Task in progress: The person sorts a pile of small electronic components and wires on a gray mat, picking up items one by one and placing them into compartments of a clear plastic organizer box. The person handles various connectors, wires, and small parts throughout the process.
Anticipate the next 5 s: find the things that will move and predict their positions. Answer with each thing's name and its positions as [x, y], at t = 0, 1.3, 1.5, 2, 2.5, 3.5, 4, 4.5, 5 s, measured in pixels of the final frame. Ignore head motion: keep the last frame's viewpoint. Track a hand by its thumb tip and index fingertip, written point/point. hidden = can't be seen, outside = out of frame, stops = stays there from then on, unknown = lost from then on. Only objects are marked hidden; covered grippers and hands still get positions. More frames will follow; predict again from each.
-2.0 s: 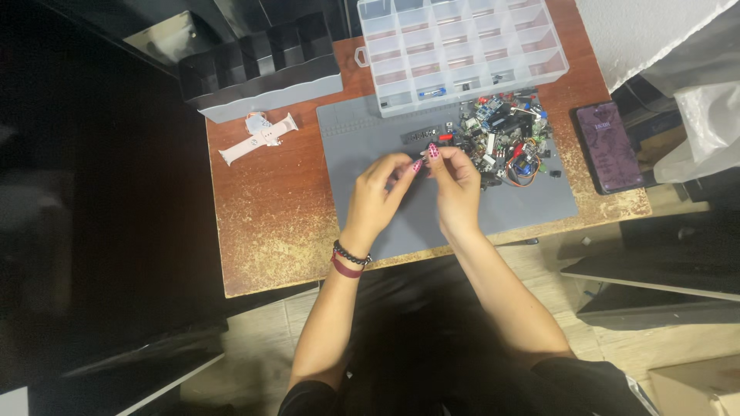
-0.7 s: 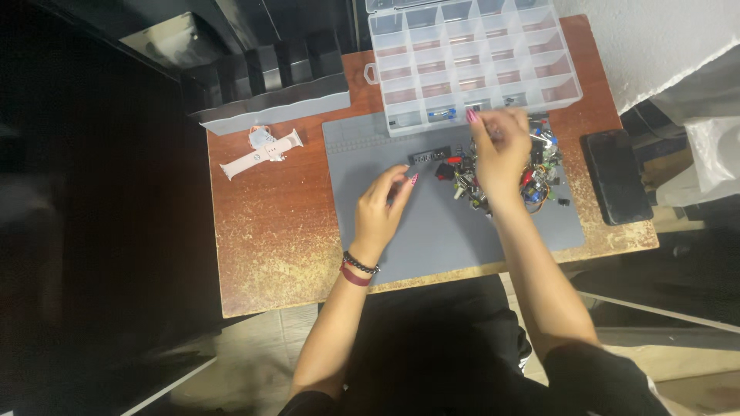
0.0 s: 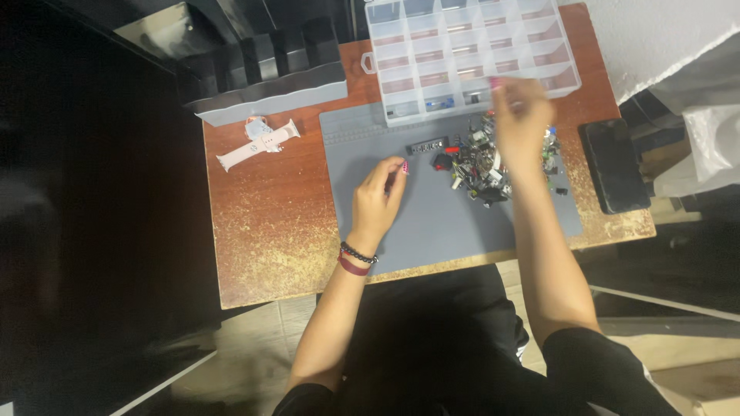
left hand: [402, 171]/[402, 164] [456, 141]/[468, 130] [453, 140]/[462, 131] [452, 144]/[453, 142] [457, 143]/[460, 134] [450, 141]/[452, 139] [430, 155]/[428, 156] [415, 174]/[414, 176] [413, 174]/[413, 176]
right hand: [497, 89]/[496, 90] [555, 168]/[552, 165] [550, 169]/[547, 166] [551, 171]/[547, 169] [550, 171]/[547, 168] [532, 168]/[527, 161] [469, 144]/[462, 131] [471, 149]/[465, 138] [470, 147]/[467, 144]

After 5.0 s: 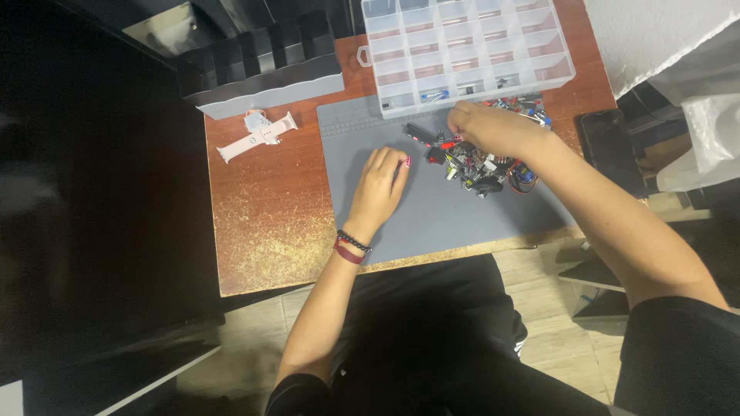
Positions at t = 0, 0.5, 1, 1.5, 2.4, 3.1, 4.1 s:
right hand: [463, 138]/[460, 134] [461, 133]/[461, 132] [420, 155]/[422, 153] [431, 151]/[421, 154] [419, 154]/[413, 154] [421, 151]/[415, 149] [419, 153]/[413, 157]

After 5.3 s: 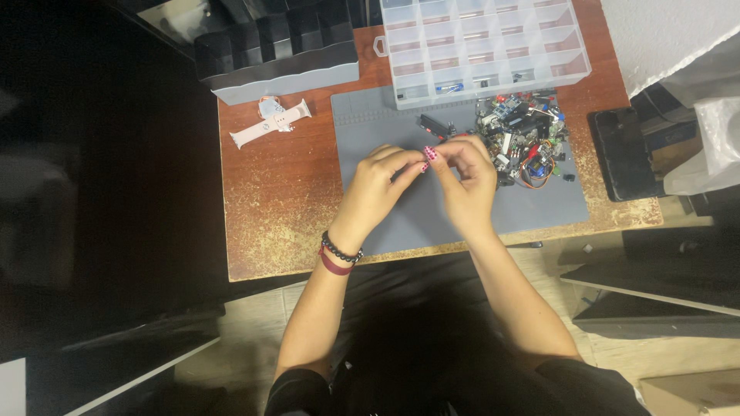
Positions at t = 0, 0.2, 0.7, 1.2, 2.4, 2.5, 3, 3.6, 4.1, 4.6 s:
left hand: [425, 166]/[426, 160] [422, 163]/[427, 158] [417, 160]/[421, 158] [417, 159]/[426, 155] [404, 185]/[409, 183] [405, 185]/[409, 181] [406, 188]/[408, 184] [407, 188]/[410, 185] [413, 182]/[417, 179] [424, 169]/[428, 163]
right hand: [431, 151]/[431, 148] [441, 148]/[439, 149] [439, 153]/[435, 157] [441, 147]/[437, 152] [498, 78]/[496, 82] [493, 110]/[493, 106] [475, 141]/[476, 122] [461, 135]/[455, 119] [456, 132]/[455, 123] [453, 129]/[456, 126]

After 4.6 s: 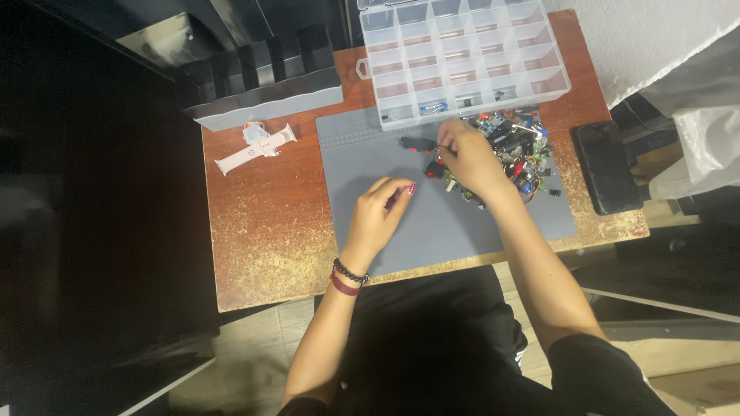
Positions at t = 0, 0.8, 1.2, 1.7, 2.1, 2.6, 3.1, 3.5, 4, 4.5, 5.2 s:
small black and silver module: hidden [406, 168] [406, 171] [406, 175] [405, 180] [402, 184] [410, 186] [406, 185] [409, 189] [412, 188] [522, 81]
left hand: [409, 192]/[413, 187] [397, 166]/[403, 185] [393, 172]/[403, 186] [394, 176]/[404, 191] [393, 180]/[399, 194] [393, 181]/[396, 195] [402, 184]/[399, 200] [396, 180]/[397, 201] [401, 185]/[401, 203] [402, 185]/[401, 201] [394, 176]/[393, 194]
right hand: [437, 149]/[440, 146] [412, 169]/[418, 148] [428, 167]/[423, 155] [416, 176]/[414, 168] [413, 186]/[415, 178] [413, 188]/[408, 186] [421, 191]/[415, 189] [420, 193]/[415, 186] [419, 193]/[417, 190] [417, 194]/[415, 179] [531, 88]/[527, 88]

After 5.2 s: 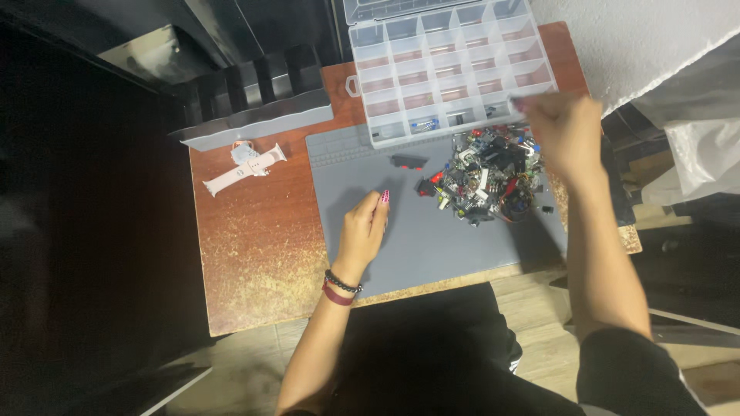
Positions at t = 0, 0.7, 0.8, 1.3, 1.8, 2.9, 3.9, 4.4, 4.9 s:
small black and silver module: [513, 101] [474, 87] [465, 86] hidden hidden hidden hidden hidden hidden
tiny dark electronic part: hidden hidden hidden hidden hidden hidden [390, 209] [399, 211] [411, 205]
left hand: [385, 199]/[385, 216] [387, 201]/[378, 219] [387, 201]/[378, 219] [386, 200]/[378, 220] [387, 201]/[381, 219] [386, 200]/[385, 218] [383, 217]/[387, 216] [397, 217]/[396, 220] [382, 209]/[390, 225]
right hand: [522, 108]/[518, 108] [483, 86]/[486, 93] [466, 89]/[469, 87] [464, 91]/[461, 93] [503, 130]/[503, 129] [450, 151]/[462, 145] [396, 215]/[388, 213] [408, 221]/[394, 228] [412, 210]/[400, 220]

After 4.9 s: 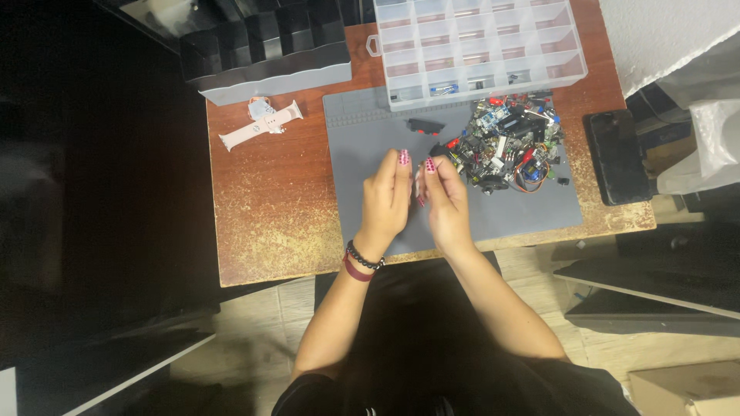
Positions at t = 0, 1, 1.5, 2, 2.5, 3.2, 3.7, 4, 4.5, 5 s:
tiny dark electronic part: [429, 161] [424, 165] [422, 162] [472, 108] [526, 39] [525, 39] hidden hidden hidden hidden
left hand: [401, 160]/[408, 179] [417, 173]/[417, 182] [416, 164]/[416, 182] stops
right hand: [430, 166]/[417, 176] [431, 170]/[423, 188] [426, 167]/[424, 168] [474, 113]/[473, 111] [531, 37]/[530, 35] [534, 42]/[527, 41] [493, 115]/[498, 99] [478, 124]/[479, 113] [484, 131]/[481, 114] [469, 147]/[468, 127]

